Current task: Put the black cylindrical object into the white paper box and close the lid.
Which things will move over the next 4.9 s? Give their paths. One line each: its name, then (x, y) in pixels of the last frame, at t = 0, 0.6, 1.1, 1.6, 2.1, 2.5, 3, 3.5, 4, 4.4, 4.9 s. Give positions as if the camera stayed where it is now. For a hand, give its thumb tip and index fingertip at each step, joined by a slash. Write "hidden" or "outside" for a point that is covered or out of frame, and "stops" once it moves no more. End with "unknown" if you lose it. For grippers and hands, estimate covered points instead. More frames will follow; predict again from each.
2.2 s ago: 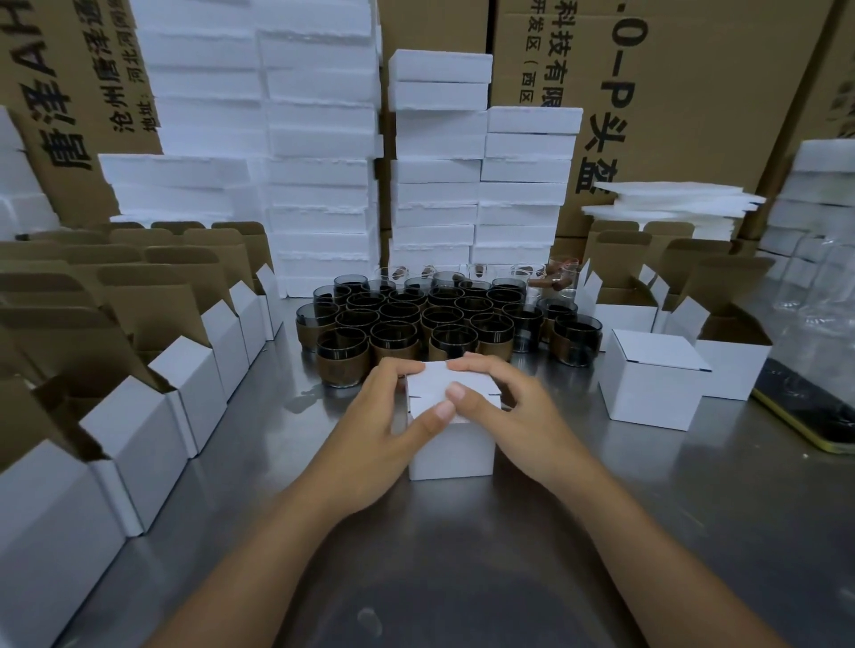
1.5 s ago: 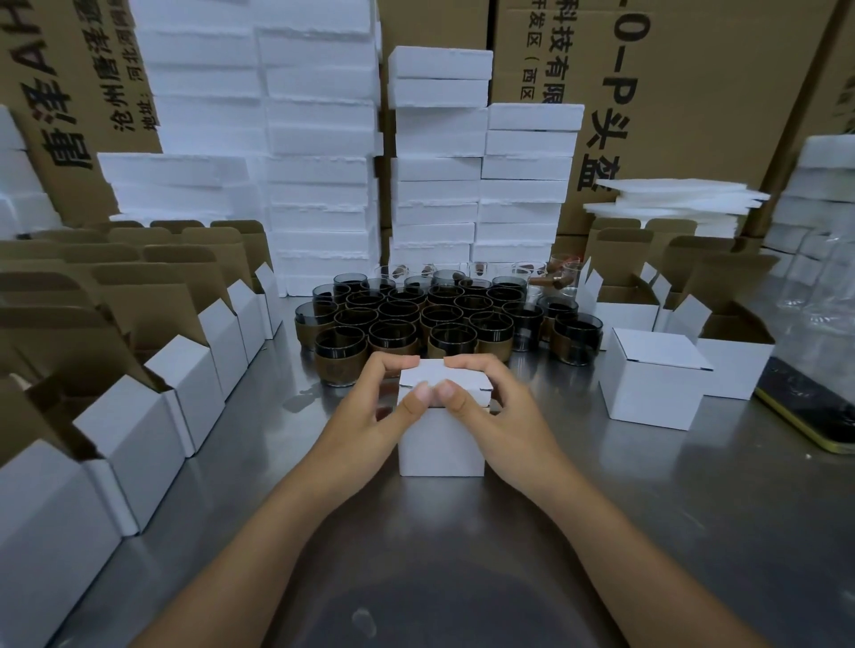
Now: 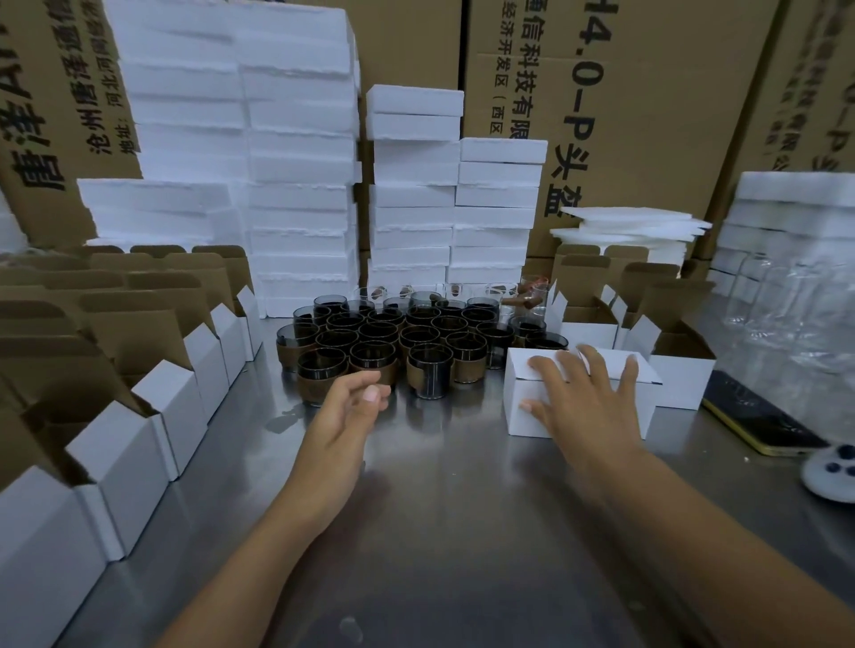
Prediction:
white paper box: (541, 394) (563, 387) stops
white paper box: (672, 358) (672, 358) (673, 344) (546, 254) (418, 388) (408, 396) (404, 398) (394, 399) (394, 394) (392, 370) (392, 370)
black glass cup with brown sleeve: (429, 370) (429, 370) (429, 370) (429, 370) hidden hidden hidden (463, 390) (478, 362) (442, 374) (429, 379)
left hand: (375, 390)/(387, 373) (376, 381)/(383, 376) (374, 392)/(389, 382) (401, 404)/(388, 371) (411, 429)/(381, 352) (393, 407)/(380, 344) (403, 403)/(397, 363) (399, 404)/(380, 360) (386, 375)/(373, 348) (420, 380)/(436, 359) (427, 402)/(415, 360)
right hand: (522, 395)/(530, 351) (547, 375)/(562, 330) (661, 340)/(668, 346) (535, 273)/(534, 275) (377, 367)/(387, 335) (459, 364)/(446, 336) (444, 400)/(440, 346) (440, 391)/(476, 380) (444, 372)/(504, 335) (429, 380)/(458, 338) (434, 380)/(419, 359)

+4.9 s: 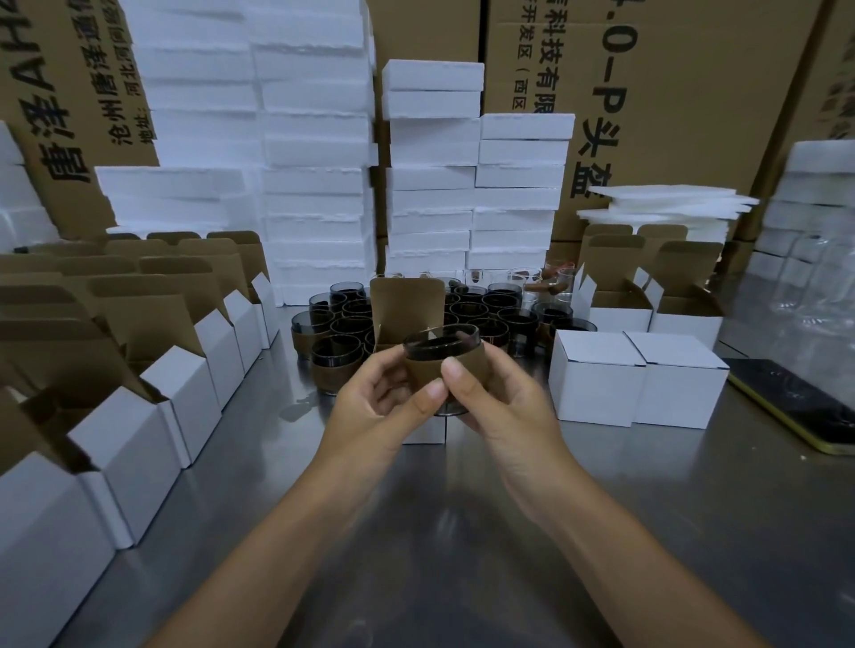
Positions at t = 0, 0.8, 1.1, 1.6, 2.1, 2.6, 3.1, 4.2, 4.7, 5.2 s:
white paper box: (405, 350) (405, 350) (405, 350) (405, 350) (405, 350) (405, 350) (405, 350) (408, 388) (436, 416) (462, 437)
black glass cup with brown sleeve: (445, 366) (446, 363) (438, 358) (431, 357) (457, 367) (443, 372) (445, 350) (458, 355) (455, 346) (468, 343)
left hand: (442, 391)/(431, 346) (417, 344)/(443, 332) (410, 357)/(425, 328) (402, 356)/(415, 329) (433, 379)/(424, 326) (412, 355)/(436, 353) (412, 365)/(418, 332) (396, 398)/(390, 362) (432, 408)/(444, 371) (464, 424)/(466, 384)
right hand: (450, 367)/(435, 345) (464, 341)/(435, 349) (458, 362)/(448, 317) (454, 364)/(444, 321) (483, 332)/(443, 346) (470, 341)/(427, 377) (472, 349)/(442, 343) (434, 386)/(473, 341) (430, 388)/(479, 332) (442, 373)/(486, 325)

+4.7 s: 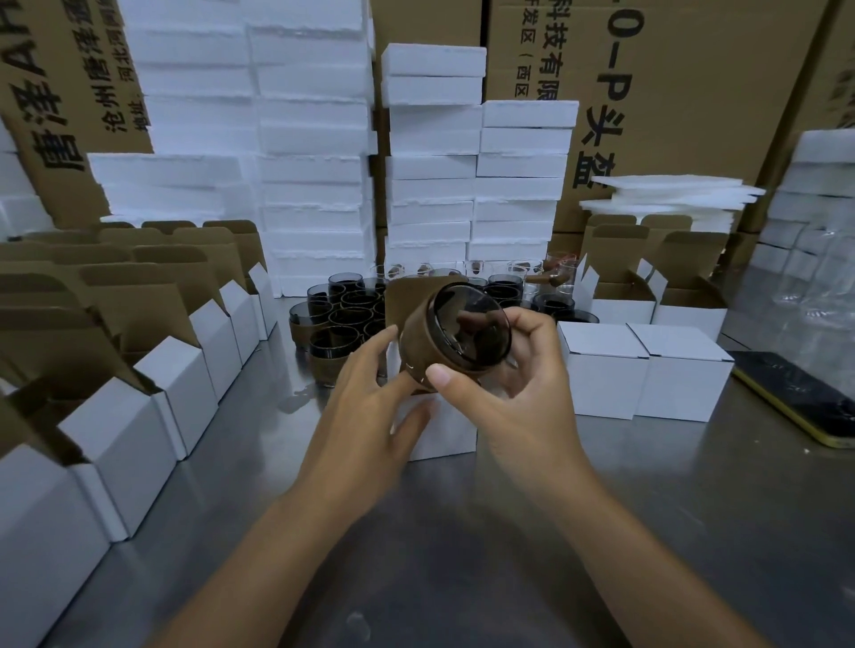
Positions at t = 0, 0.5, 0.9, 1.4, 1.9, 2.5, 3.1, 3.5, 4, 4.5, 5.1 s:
white paper box: (436, 408) (462, 429) (470, 426) (466, 424) (456, 419) (456, 415) (441, 424) (440, 425) (439, 427) (444, 427) (446, 427)
black glass cup with brown sleeve: (456, 337) (469, 333) (488, 330) (472, 338) (457, 358) (460, 392) (440, 398) hidden hidden hidden hidden
left hand: (431, 400)/(444, 362) (464, 416)/(466, 376) (467, 421)/(465, 374) (439, 390)/(420, 346) (427, 382)/(428, 328) (428, 380)/(438, 342) (413, 367)/(416, 342) (420, 383)/(419, 340) (383, 377)/(423, 365) (405, 372)/(428, 366) (424, 380)/(434, 361)
right hand: (429, 379)/(480, 322) (442, 364)/(487, 315) (465, 348)/(516, 265) (441, 373)/(480, 296) (433, 395)/(455, 359) (446, 384)/(433, 383) (460, 373)/(470, 340) (458, 385)/(454, 340) (480, 376)/(455, 370) (429, 394)/(437, 362) (439, 376)/(449, 354)

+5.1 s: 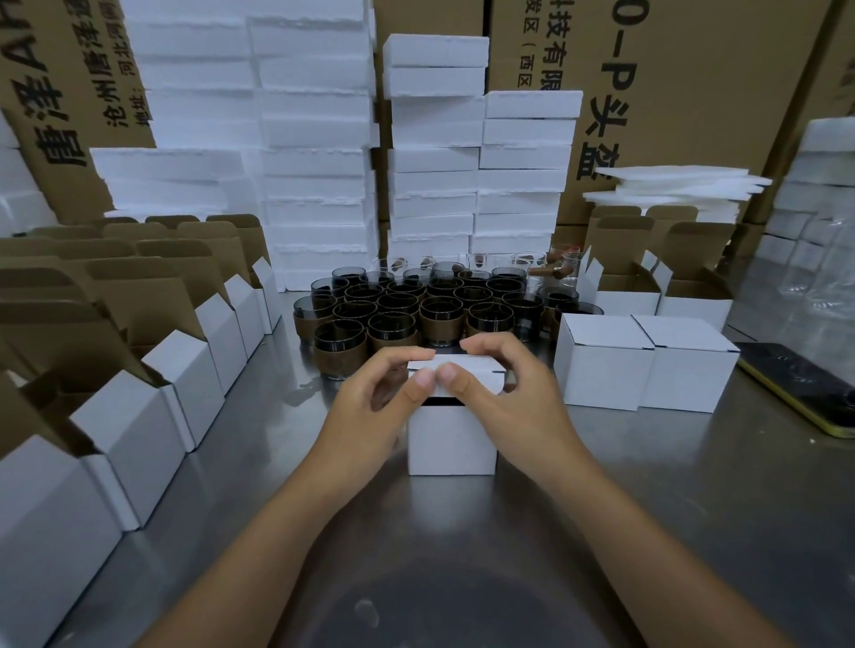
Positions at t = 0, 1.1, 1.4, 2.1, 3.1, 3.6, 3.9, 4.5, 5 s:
white paper box: (452, 418) (448, 415) (459, 418) (598, 397) (615, 379) stops
white paper box: (693, 291) (693, 291) (693, 291) (693, 291) (693, 293) (691, 289) (731, 183) (430, 359) (424, 368)
left hand: (430, 372)/(439, 353) (423, 391)/(429, 344) (414, 368)/(431, 344) (399, 380)/(418, 361) (405, 373)/(414, 362) (394, 384)/(409, 373) (402, 382)/(413, 370) (420, 369)/(411, 335) (404, 359)/(398, 338)
right hand: (444, 367)/(454, 346) (459, 378)/(444, 358) (484, 374)/(448, 374) (629, 362)/(598, 353) (713, 300)/(697, 293) (693, 306)/(702, 300) (730, 207)/(739, 199) (438, 362)/(433, 358) (435, 367)/(486, 325)

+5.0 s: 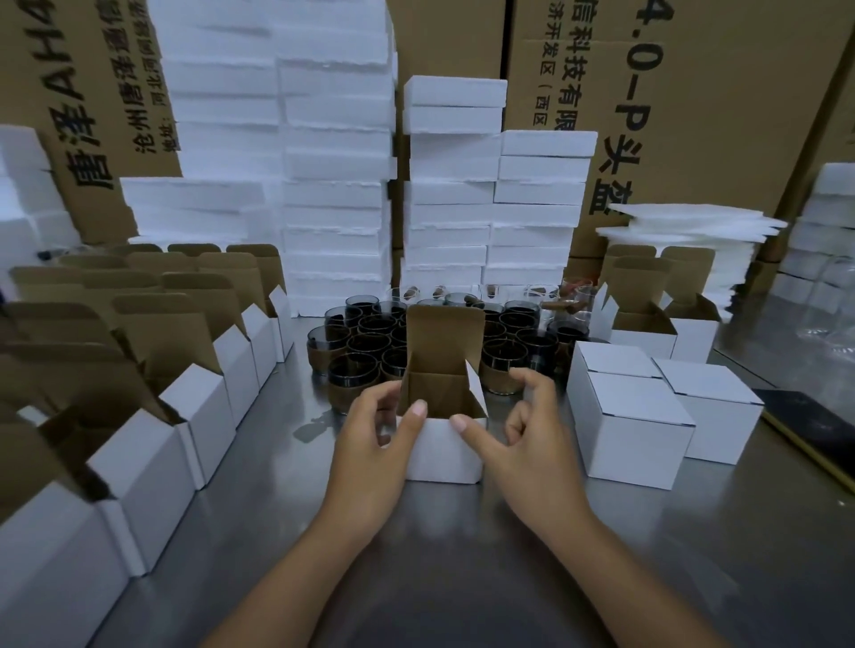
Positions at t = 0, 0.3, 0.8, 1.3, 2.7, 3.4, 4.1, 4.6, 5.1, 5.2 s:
white paper box: (444, 421) (464, 406) (466, 400) (463, 382) stops
black glass cup with brown sleeve: (353, 383) (353, 383) (349, 390) (390, 382) (457, 408) (435, 404) (440, 415) (456, 409) stops
left hand: (420, 402)/(414, 380) (399, 392)/(412, 374) (359, 400)/(353, 385) (405, 387)/(399, 379) (441, 408)/(443, 365) (423, 403)/(427, 368) (411, 385)/(447, 399) (431, 406)/(443, 378) (431, 413)/(437, 375) (430, 408)/(442, 366)
right hand: (453, 415)/(504, 371) (484, 396)/(497, 392) (484, 430)/(503, 407) (419, 446)/(459, 362) (456, 408)/(450, 374) (435, 428)/(450, 354) (431, 445)/(452, 360) (467, 404)/(450, 371) (476, 401)/(450, 381) (473, 402)/(451, 388)

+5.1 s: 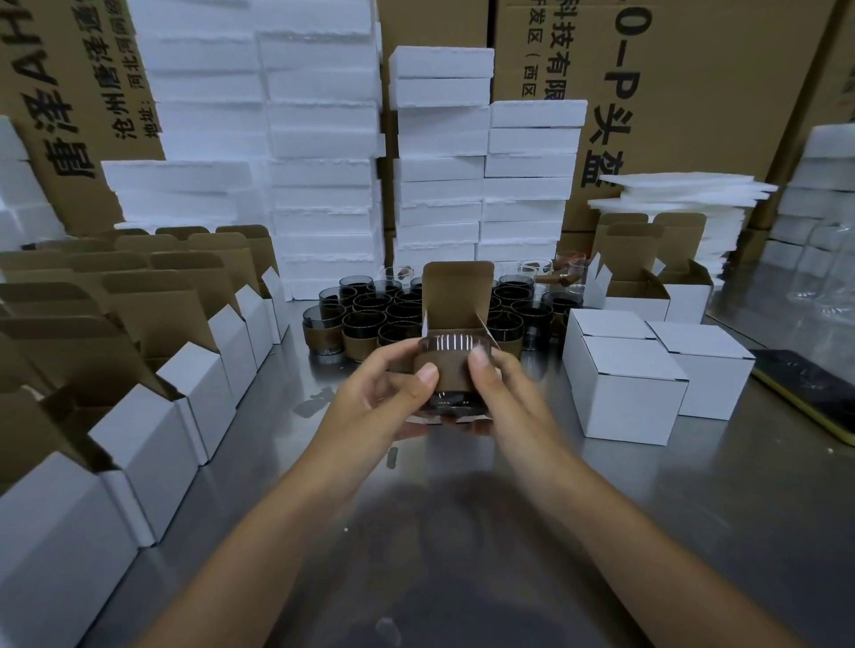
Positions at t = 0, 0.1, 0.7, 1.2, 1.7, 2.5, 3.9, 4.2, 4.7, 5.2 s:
white paper box: (457, 330) (457, 330) (457, 330) (457, 330) (457, 330) (457, 330) (487, 408) (487, 408) (478, 406) (480, 402)
black glass cup with brown sleeve: (453, 373) (459, 370) (496, 351) (471, 370) (443, 368) (458, 362) (490, 337) (490, 345) (472, 376) (476, 384)
left hand: (430, 374)/(434, 340) (428, 369)/(438, 331) (409, 348)/(429, 341) (433, 365)/(450, 342) (421, 364)/(440, 347) (456, 389)/(428, 333) (476, 409)/(481, 398) (469, 408)/(471, 405) (462, 408)/(458, 405) (445, 377)/(440, 327)
right hand: (473, 359)/(447, 347) (471, 360)/(449, 354) (528, 328)/(451, 348) (424, 387)/(464, 340) (410, 406)/(455, 318) (428, 400)/(469, 321) (479, 345)/(500, 293) (470, 368)/(493, 294) (477, 386)/(473, 399) (521, 334)/(531, 309)

